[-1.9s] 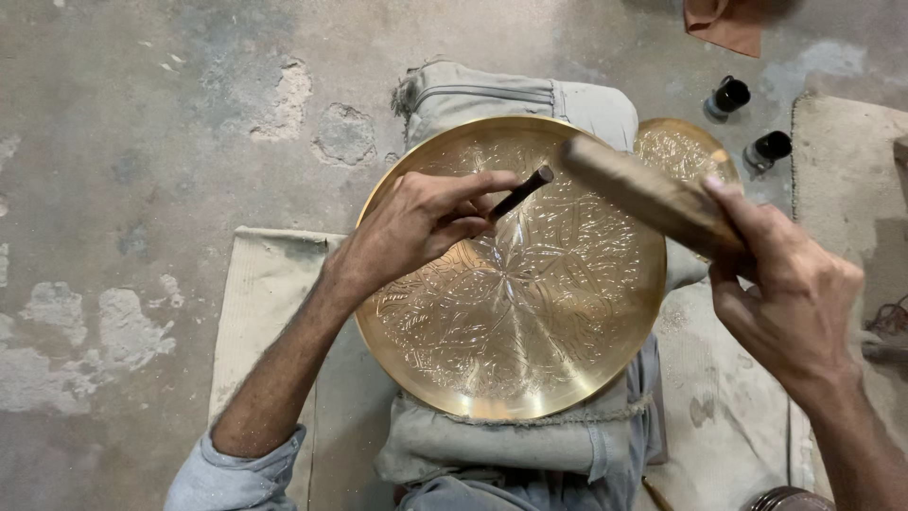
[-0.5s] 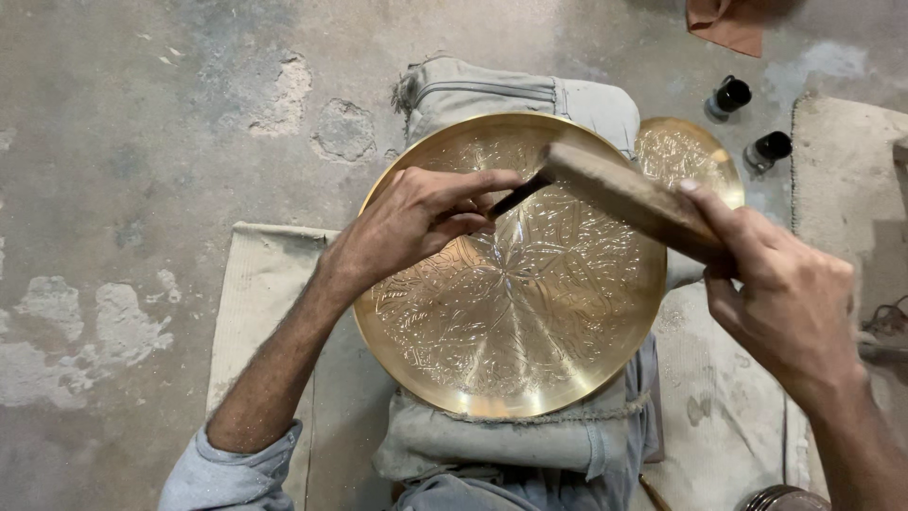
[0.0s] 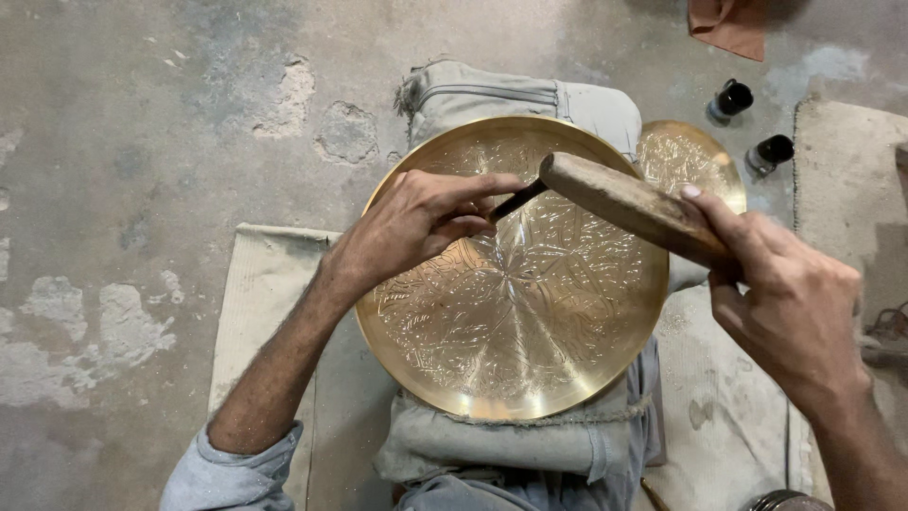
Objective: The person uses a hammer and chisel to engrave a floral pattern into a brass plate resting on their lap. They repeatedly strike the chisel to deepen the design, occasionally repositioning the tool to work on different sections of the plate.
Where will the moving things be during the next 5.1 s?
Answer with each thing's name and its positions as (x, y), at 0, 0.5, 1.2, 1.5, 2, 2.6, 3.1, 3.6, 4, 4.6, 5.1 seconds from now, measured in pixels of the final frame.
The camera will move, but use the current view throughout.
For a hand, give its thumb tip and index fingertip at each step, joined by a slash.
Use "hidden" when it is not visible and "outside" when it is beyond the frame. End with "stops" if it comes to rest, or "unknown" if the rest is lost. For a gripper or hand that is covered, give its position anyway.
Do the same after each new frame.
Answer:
dark metal chisel: (516, 200) (515, 200) (511, 198) (510, 200) (511, 201) (513, 202) (514, 205) (513, 206) (323, 194) (340, 283) (358, 175)
wooden mallet stick: (638, 210) (642, 210) (674, 200) (638, 213) (639, 211) (672, 210) (682, 214) (731, 212) (794, 323) (710, 392) (719, 399)
large engraved brass plate: (512, 268) (512, 268) (512, 268) (512, 268) (512, 268) (512, 268) (512, 268) (512, 268) (512, 268) (497, 248) (495, 247)
left hand: (485, 232)/(523, 179) (482, 232)/(519, 182) (477, 230)/(511, 175) (478, 231)/(515, 179) (478, 232)/(514, 178) (480, 232)/(516, 184) (478, 234)/(520, 189) (476, 236)/(516, 193) (355, 222)/(319, 187) (364, 275)/(362, 273) (382, 177)/(373, 183)
right hand: (723, 263)/(701, 198) (728, 264)/(705, 201) (710, 267)/(716, 196) (720, 260)/(703, 203) (722, 267)/(706, 208) (724, 261)/(729, 192) (712, 273)/(729, 202) (695, 293)/(734, 240) (692, 371)/(719, 337) (624, 401)/(649, 393) (633, 401)/(652, 395)

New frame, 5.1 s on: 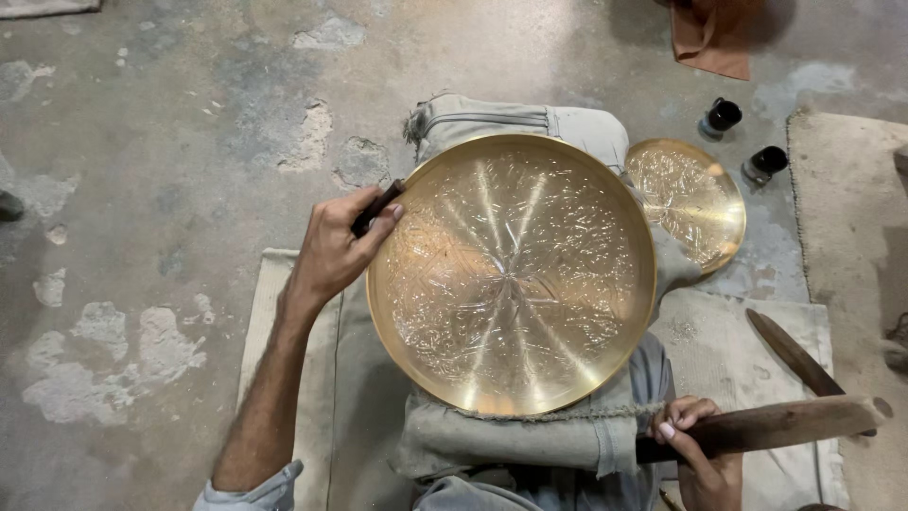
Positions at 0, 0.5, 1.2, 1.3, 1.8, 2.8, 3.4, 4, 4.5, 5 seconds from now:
dark metal chisel: (375, 210) (425, 162) (580, 197) (586, 212) (604, 227) (608, 231) stops
wooden mallet stick: (759, 429) (739, 386) (785, 259) (728, 259) (831, 208) (710, 225) (800, 197) (706, 225) (709, 227) (711, 235)
left hand: (397, 211)/(389, 217) (437, 172)/(448, 152) (572, 235)/(589, 173) (572, 240)/(595, 181) (574, 254)/(609, 211) (579, 256)/(615, 212) stops
right hand: (666, 433)/(686, 426) (676, 426)/(679, 425) (684, 370)/(701, 347) (693, 362)/(703, 326) (732, 317)/(763, 292) (789, 310)/(784, 229) (767, 292)/(809, 242) (776, 309)/(777, 234) (776, 312)/(779, 244) (777, 314)/(780, 242)

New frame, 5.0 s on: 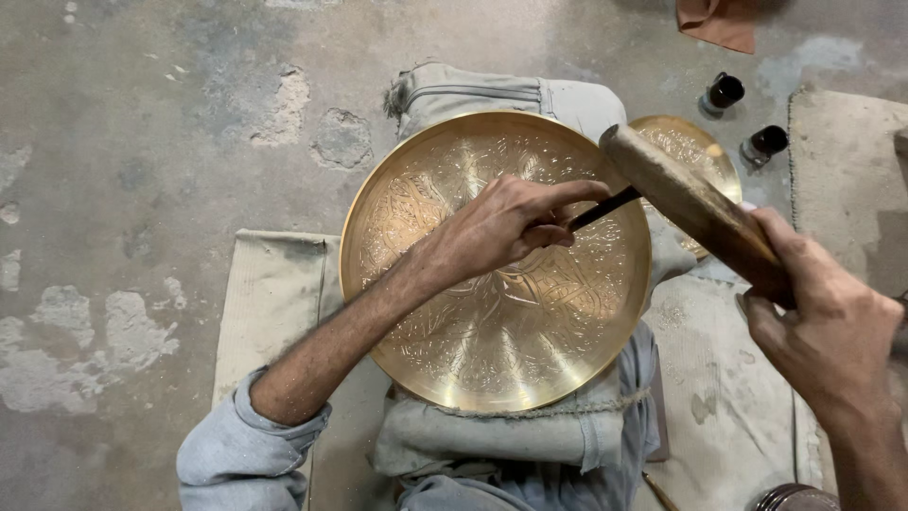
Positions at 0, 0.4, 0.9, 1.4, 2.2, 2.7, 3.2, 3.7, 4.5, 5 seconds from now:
wooden mallet stick: (699, 212) (811, 179) (811, 189) (814, 185) (827, 170) (821, 171) (818, 172) (824, 180) (721, 203) (714, 208)
right hand: (758, 290)/(766, 220) (746, 274)/(788, 227) (746, 273)/(788, 230) (745, 267)/(785, 233) (742, 266)/(780, 233) (740, 271)/(769, 238) (741, 272)/(774, 237) (740, 271)/(773, 235) (758, 287)/(771, 232) (754, 281)/(767, 232)

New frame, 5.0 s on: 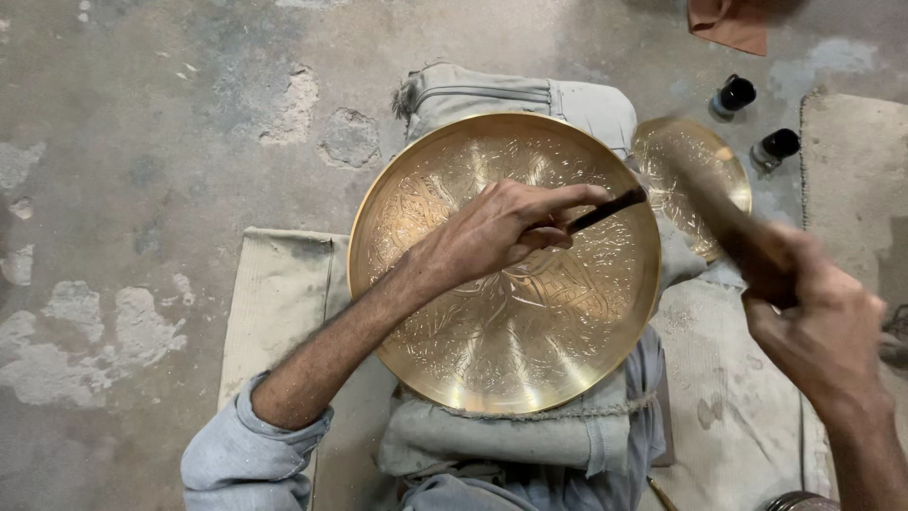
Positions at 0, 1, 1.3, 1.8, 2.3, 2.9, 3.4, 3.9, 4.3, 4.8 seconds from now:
wooden mallet stick: (724, 212) (719, 217) (700, 221) (708, 217) (702, 219) (807, 188) (822, 182) (819, 190) (709, 213) (694, 216)
right hand: (763, 286)/(777, 237) (754, 292)/(765, 240) (761, 279)/(773, 237) (765, 277)/(781, 232) (758, 270)/(771, 235) (738, 272)/(762, 243) (737, 276)/(768, 242) (735, 279)/(762, 252) (763, 269)/(778, 229) (744, 268)/(768, 240)

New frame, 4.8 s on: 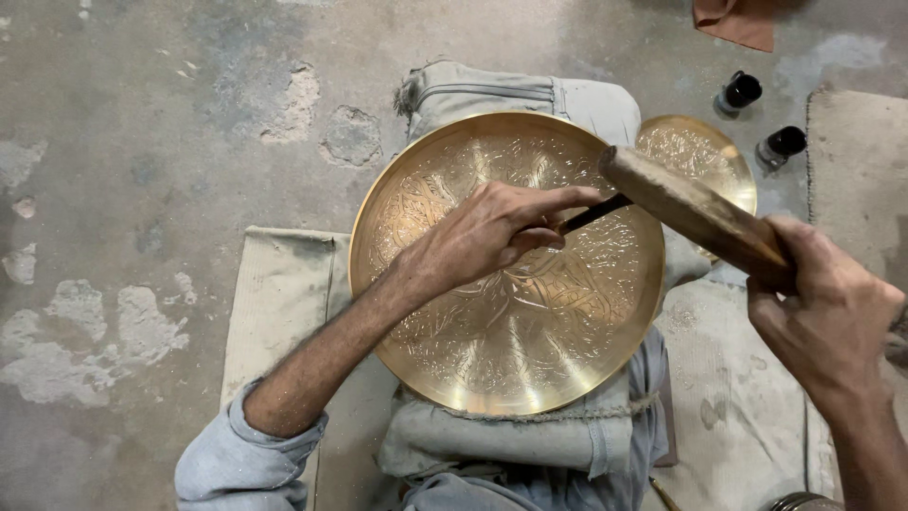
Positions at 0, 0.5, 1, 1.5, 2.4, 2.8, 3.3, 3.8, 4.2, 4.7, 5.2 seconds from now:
dark metal chisel: (592, 214) (591, 216) (592, 217) (593, 217) (586, 214) (590, 218) (590, 219) (590, 220) (587, 220) (580, 224) (576, 223)
wooden mallet stick: (697, 216) (692, 215) (823, 174) (783, 198) (696, 217) (806, 198) (780, 201) (786, 204) (707, 226) (763, 212) (812, 198)
left hand: (557, 245)/(599, 193) (557, 247)/(599, 195) (555, 248)/(596, 193) (554, 246)/(597, 196) (552, 245)/(591, 195) (555, 247)/(594, 196) (555, 248)/(594, 201) (552, 249)/(595, 201) (551, 250)/(591, 202) (547, 255)/(583, 205) (544, 254)/(581, 204)
right hand: (746, 268)/(771, 240) (761, 273)/(763, 234) (740, 281)/(776, 236) (738, 273)/(769, 239) (766, 277)/(767, 238) (750, 270)/(781, 242) (757, 274)/(793, 242) (754, 276)/(780, 252) (758, 277)/(781, 250) (733, 292)/(782, 241) (747, 288)/(789, 239)

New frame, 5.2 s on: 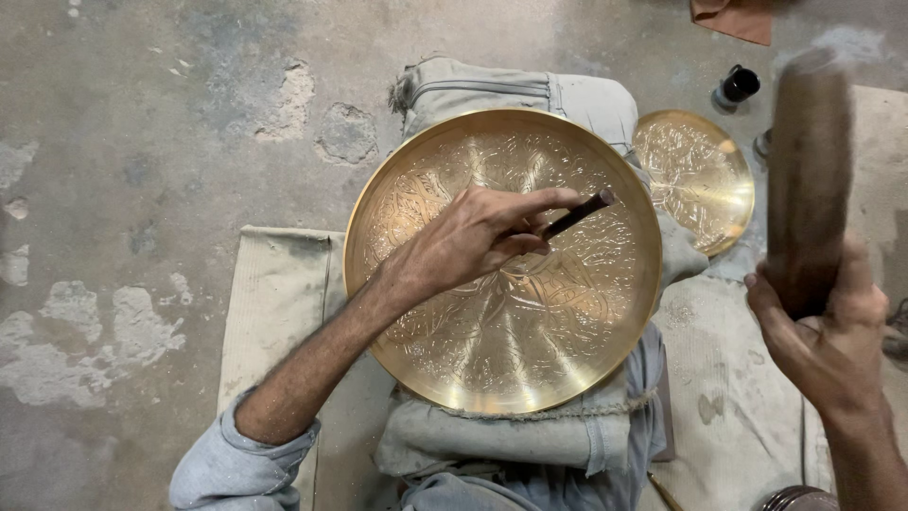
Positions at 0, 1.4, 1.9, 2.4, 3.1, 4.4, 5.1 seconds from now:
wooden mallet stick: (809, 187) (700, 227) (735, 200) (756, 200) (733, 199) (732, 193) (724, 193)
right hand: (745, 278)/(786, 229) (748, 275)/(761, 221) (760, 282)/(780, 207) (734, 283)/(756, 233) (771, 279)/(781, 213) (756, 254)/(782, 203) (747, 259)/(781, 207)

